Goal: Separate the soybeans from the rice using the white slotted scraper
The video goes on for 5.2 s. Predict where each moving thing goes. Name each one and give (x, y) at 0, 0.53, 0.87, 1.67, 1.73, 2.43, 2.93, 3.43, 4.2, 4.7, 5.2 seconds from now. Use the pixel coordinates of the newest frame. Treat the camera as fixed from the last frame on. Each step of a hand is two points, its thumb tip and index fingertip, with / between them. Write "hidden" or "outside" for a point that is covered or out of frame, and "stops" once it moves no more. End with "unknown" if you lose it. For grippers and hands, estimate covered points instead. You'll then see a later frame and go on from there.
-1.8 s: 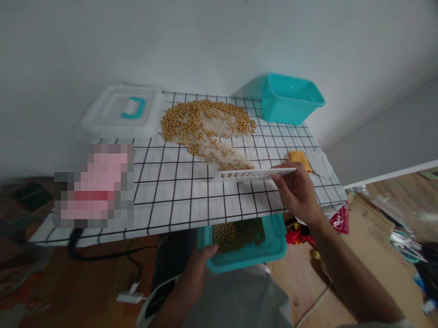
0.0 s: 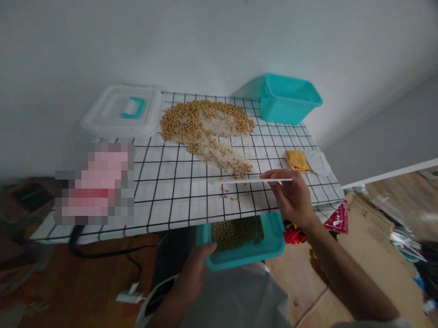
white slotted scraper: (250, 181) (254, 178) (254, 187) (259, 193) (260, 193) (259, 203) (268, 209) (267, 187) (265, 154) (265, 153) (269, 164)
right hand: (273, 184)/(273, 180) (275, 184)/(276, 179) (275, 191)/(275, 185) (280, 195)/(280, 189) (280, 195)/(280, 189) (280, 201)/(279, 195) (290, 203)/(289, 198) (285, 188)/(285, 182) (283, 160)/(287, 155) (284, 160)/(287, 155) (288, 173)/(292, 167)

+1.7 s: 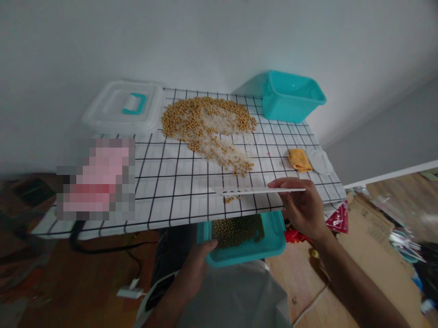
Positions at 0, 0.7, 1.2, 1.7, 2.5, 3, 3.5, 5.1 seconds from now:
white slotted scraper: (261, 191) (260, 201) (269, 207) (269, 185) (266, 152) (266, 151) (270, 162) (265, 175)
right hand: (281, 194)/(282, 188) (281, 199)/(280, 194) (291, 202)/(291, 196) (286, 187)/(287, 181) (285, 158)/(289, 154) (286, 158)/(289, 153) (290, 171)/(294, 165) (287, 182)/(289, 177)

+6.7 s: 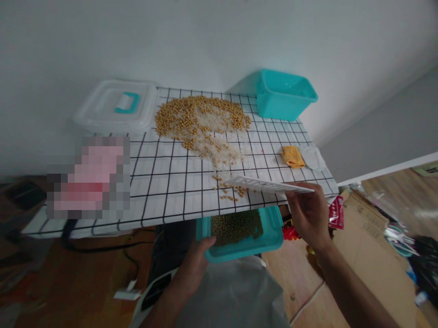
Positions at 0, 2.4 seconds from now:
white slotted scraper: (268, 186) (310, 204)
left hand: (214, 237)/(217, 239) (216, 234)/(223, 225)
right hand: (288, 195)/(292, 187) (325, 220)/(340, 212)

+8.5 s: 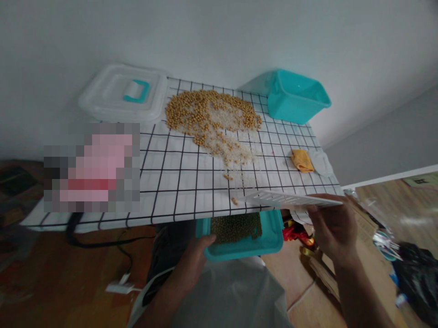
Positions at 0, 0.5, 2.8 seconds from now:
white slotted scraper: (290, 200) (288, 191) (268, 190)
right hand: (308, 207)/(312, 200) (306, 201)/(314, 193) (289, 196)/(293, 189)

